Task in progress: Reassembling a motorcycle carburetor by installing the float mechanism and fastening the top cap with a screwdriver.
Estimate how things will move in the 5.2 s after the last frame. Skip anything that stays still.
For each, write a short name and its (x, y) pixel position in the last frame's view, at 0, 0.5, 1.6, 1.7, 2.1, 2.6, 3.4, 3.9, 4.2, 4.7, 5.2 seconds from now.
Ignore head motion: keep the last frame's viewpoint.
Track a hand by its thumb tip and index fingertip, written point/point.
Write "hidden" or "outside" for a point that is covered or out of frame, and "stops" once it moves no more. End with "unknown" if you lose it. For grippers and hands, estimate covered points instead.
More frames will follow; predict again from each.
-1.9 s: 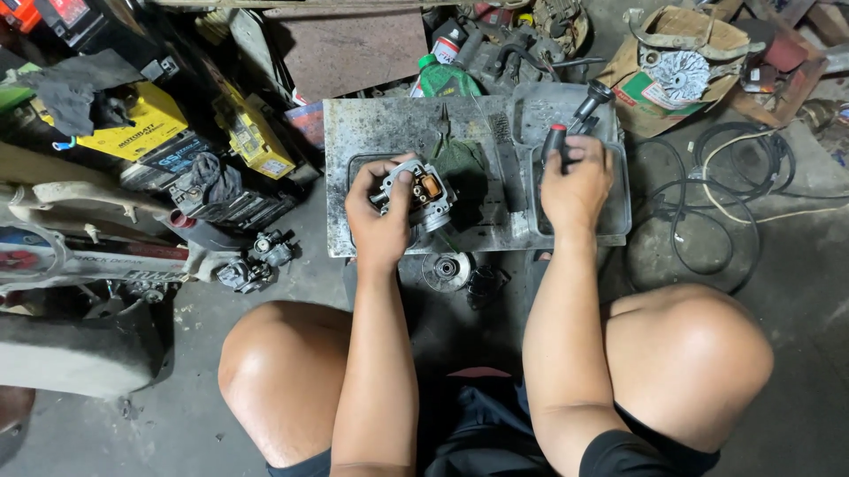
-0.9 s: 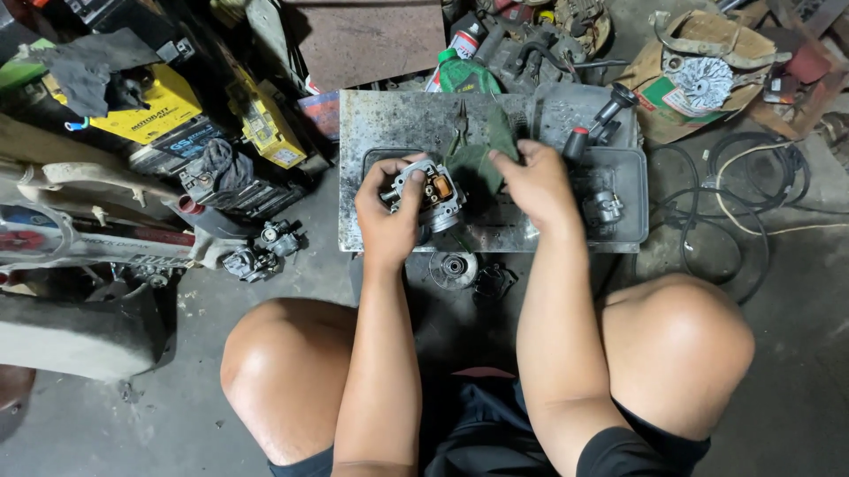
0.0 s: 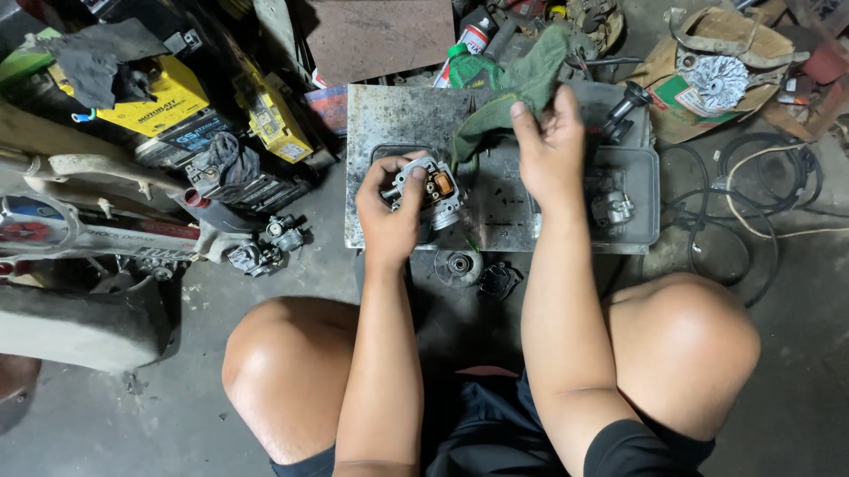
metal carburetor body with orange float: (432, 192) (432, 192) (460, 205) (463, 206) (465, 206) (483, 215) (467, 207) (461, 205) (464, 205) (472, 213) (481, 219)
green rag: (515, 87) (481, 135) (521, 172) stops
small screw: hidden hidden hidden hidden (517, 184) (519, 197) hidden hidden (496, 173) (507, 191) (494, 195)
left hand: (417, 168)/(412, 171) (420, 168)/(415, 169) (447, 180)/(441, 180) (449, 180)/(443, 182) (454, 180)/(447, 183) (477, 187)/(468, 188) (455, 181)/(447, 183) (450, 179)/(443, 182) (451, 179)/(444, 180) (462, 186)/(456, 186) (477, 193)/(468, 191)
right hand: (516, 104)/(526, 90) (492, 159)/(513, 140) (515, 228)/(514, 220) (523, 225)/(523, 215) (522, 187)/(526, 178) (523, 203)/(531, 183) (512, 225)/(508, 214) (519, 209)/(516, 201) (505, 171)/(501, 162) (519, 183)/(520, 177) (497, 182)/(496, 183)

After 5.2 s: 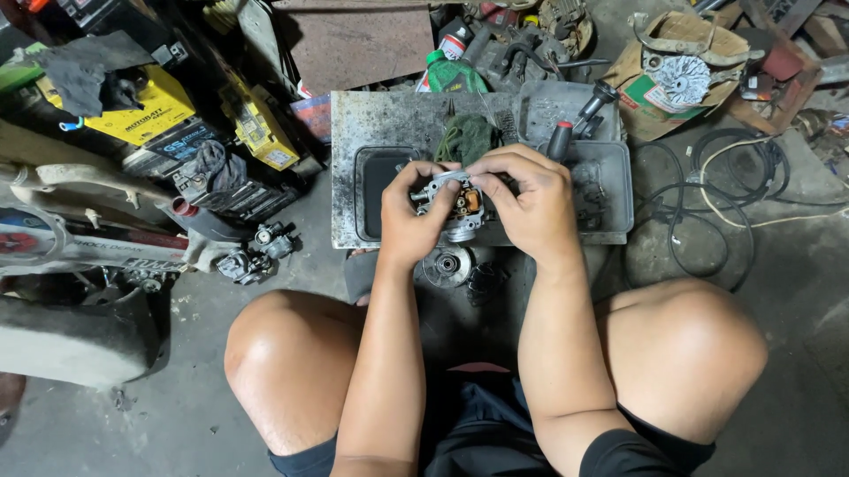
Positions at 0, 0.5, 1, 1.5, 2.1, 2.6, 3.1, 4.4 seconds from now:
metal carburetor body with orange float: (459, 205) (462, 207) (466, 212) (474, 211) (476, 209) (475, 209) (475, 210) (490, 213)
red and black screwdriver: (560, 140) (560, 140) (560, 140) (560, 140) (560, 140) (563, 143) (645, 94) (688, 123)
metal screwdriver shaft: (550, 177) (550, 177) (550, 177) (550, 177) (550, 177) (567, 166) (592, 151) (537, 181)
left hand: (454, 181)/(446, 180) (459, 181)/(449, 179) (467, 189)/(456, 185) (475, 188)/(466, 184) (474, 184)/(467, 182) (472, 186)/(465, 181) (474, 187)/(465, 183) (489, 191)/(482, 186)
right hand: (471, 166)/(469, 168) (473, 179)/(465, 179) (480, 194)/(483, 182) (493, 187)/(493, 180) (582, 162)/(581, 161) (544, 178)/(557, 173) (601, 142)/(608, 127) (578, 171)/(576, 132)

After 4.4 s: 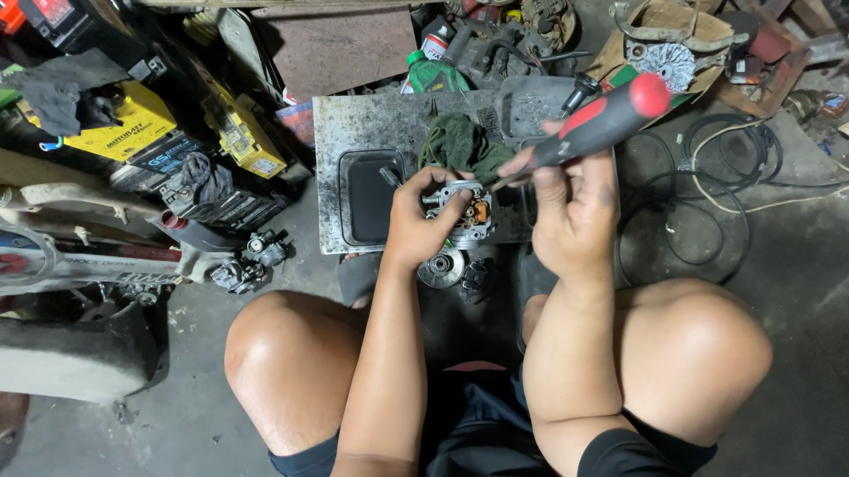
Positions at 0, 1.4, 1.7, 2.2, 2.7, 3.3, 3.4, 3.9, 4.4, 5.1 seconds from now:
metal carburetor body with orange float: (468, 213) (508, 224) (513, 218) (509, 214) (504, 214) (502, 214) (497, 214) (497, 214) (502, 217) (513, 221)
red and black screwdriver: (597, 126) (517, 150) (520, 142) (519, 134) (506, 132) (500, 132) (491, 133) (489, 138) (495, 140) (515, 136)
metal screwdriver shaft: (507, 180) (554, 172) (553, 167) (573, 163) (583, 135) (570, 138) (565, 142) (542, 162) (534, 169) hidden
left hand: (466, 192)/(459, 187) (516, 205)/(506, 139) (517, 195)/(506, 130) (512, 191)/(491, 122) (507, 197)/(481, 125) (502, 194)/(474, 123) (498, 193)/(470, 121) (500, 196)/(472, 125) (506, 198)/(480, 127) (525, 207)/(506, 143)
right hand: (545, 169)/(543, 129) (545, 175)/(526, 150) (559, 172)/(549, 160) (585, 168)/(570, 163) (597, 129)/(596, 123) (573, 133)/(588, 128) (563, 139)/(580, 136) (549, 163)/(553, 160) (544, 175)/(535, 171) (533, 172)/(522, 149)

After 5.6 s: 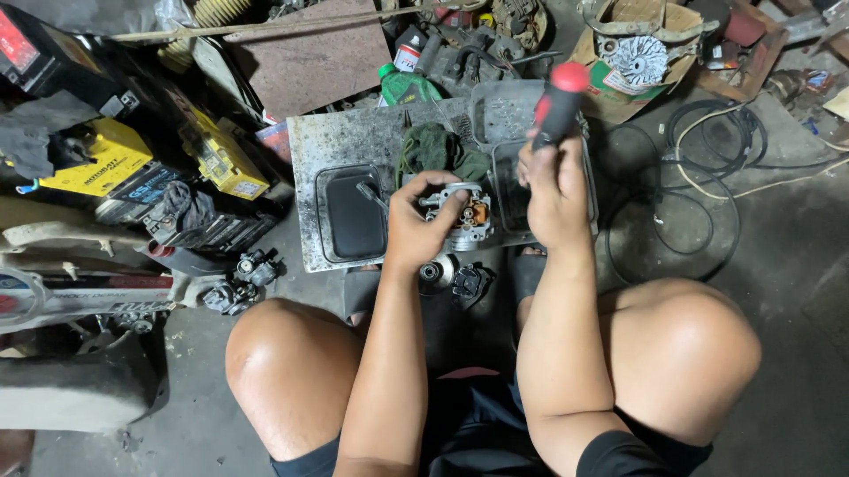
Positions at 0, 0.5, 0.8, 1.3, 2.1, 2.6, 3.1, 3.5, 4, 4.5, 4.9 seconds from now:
metal carburetor body with orange float: (464, 216) (465, 220) (462, 221) (459, 222) (462, 208) (465, 198) (462, 222) (457, 234) (456, 238) (456, 228) (447, 229)
red and black screwdriver: (557, 109) (585, 145) (575, 146) (563, 148) (523, 126) (531, 105) (527, 145) (516, 163) (479, 176) (499, 192) (528, 211)
metal screwdriver shaft: hidden hidden hidden hidden hidden (485, 160) (487, 195) (475, 214) (460, 233) hidden hidden
left hand: (463, 191)/(458, 177) (464, 195)/(454, 181) (460, 195)/(449, 183) (458, 197)/(446, 187) (461, 180)/(445, 171) (461, 170)/(445, 159) (467, 196)/(447, 183) (461, 207)/(442, 196) (457, 207)/(439, 199) (446, 197)/(428, 197) (440, 199)/(418, 198)
right hand: (549, 152)/(530, 141) (565, 174)/(520, 163) (555, 175)/(514, 165) (540, 177)/(500, 167) (486, 160)/(570, 94) (512, 138)/(564, 75) (507, 173)/(557, 118) (488, 192)/(545, 142) (490, 198)/(502, 148) (539, 211)/(503, 144) (528, 234)/(529, 187)

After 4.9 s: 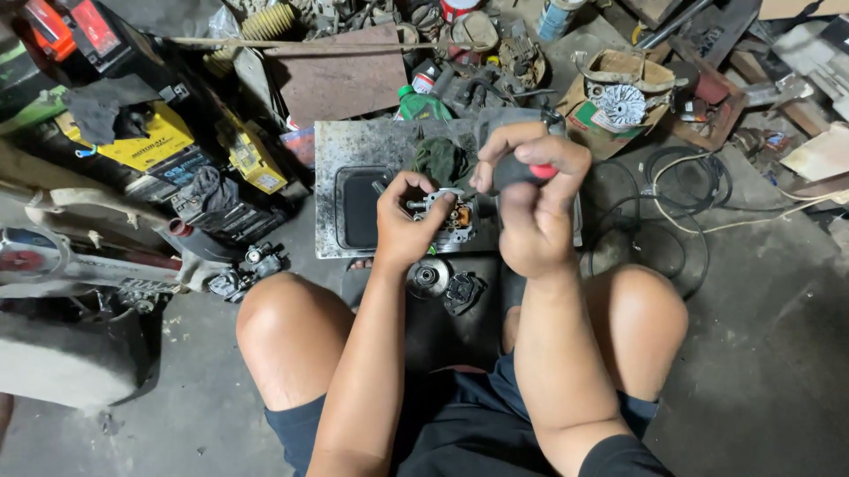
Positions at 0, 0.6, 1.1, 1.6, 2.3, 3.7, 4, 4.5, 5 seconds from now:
red and black screwdriver: (523, 172) (533, 192) (511, 195) stops
left hand: (447, 193)/(429, 191) (464, 203)/(438, 194) (461, 201)/(433, 196) (462, 199)/(434, 195) (453, 203)/(425, 198) stops
right hand: (522, 187)/(524, 157) (563, 203)/(531, 173) (534, 203)/(501, 183) (533, 183)/(507, 172) (485, 199)/(511, 176) (528, 215)/(521, 171) (482, 199)/(514, 180) (495, 199)/(522, 177) (494, 207)/(517, 177)

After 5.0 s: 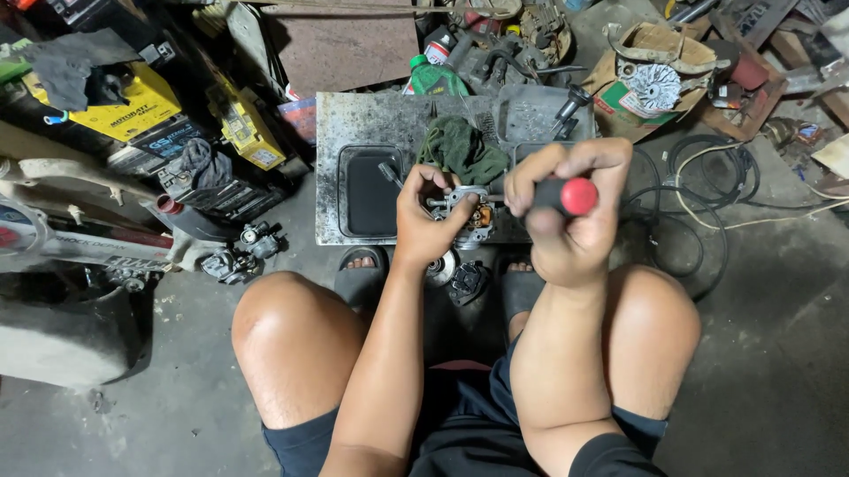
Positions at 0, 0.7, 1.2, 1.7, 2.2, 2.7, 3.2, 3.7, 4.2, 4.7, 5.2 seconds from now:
metal carburetor body with orange float: (471, 216) (467, 211) (472, 212) (477, 219) (479, 217) (470, 211) (456, 202) (454, 199) (458, 195) (462, 191) (469, 195)
red and black screwdriver: (561, 197) (539, 189) (550, 193) (561, 181) (570, 163) (619, 137) (496, 141) stops
left hand: (471, 194)/(440, 187) (468, 190)/(433, 191) (471, 193)/(437, 192) (479, 197)/(442, 195) (481, 196)/(443, 191) (464, 184)/(433, 178) (437, 173)/(412, 160) (429, 174)/(410, 155) (436, 171)/(416, 150) (441, 168)/(420, 146) (461, 167)/(427, 149)
right hand: (538, 217)/(566, 178) (567, 194)/(536, 179) (573, 197)/(530, 188) (575, 184)/(542, 173) (554, 186)/(541, 151) (561, 159)/(546, 140) (460, 233)/(468, 163) (468, 215)/(476, 176) (470, 211)/(480, 175) (476, 200)/(484, 177) (486, 186)/(485, 169)

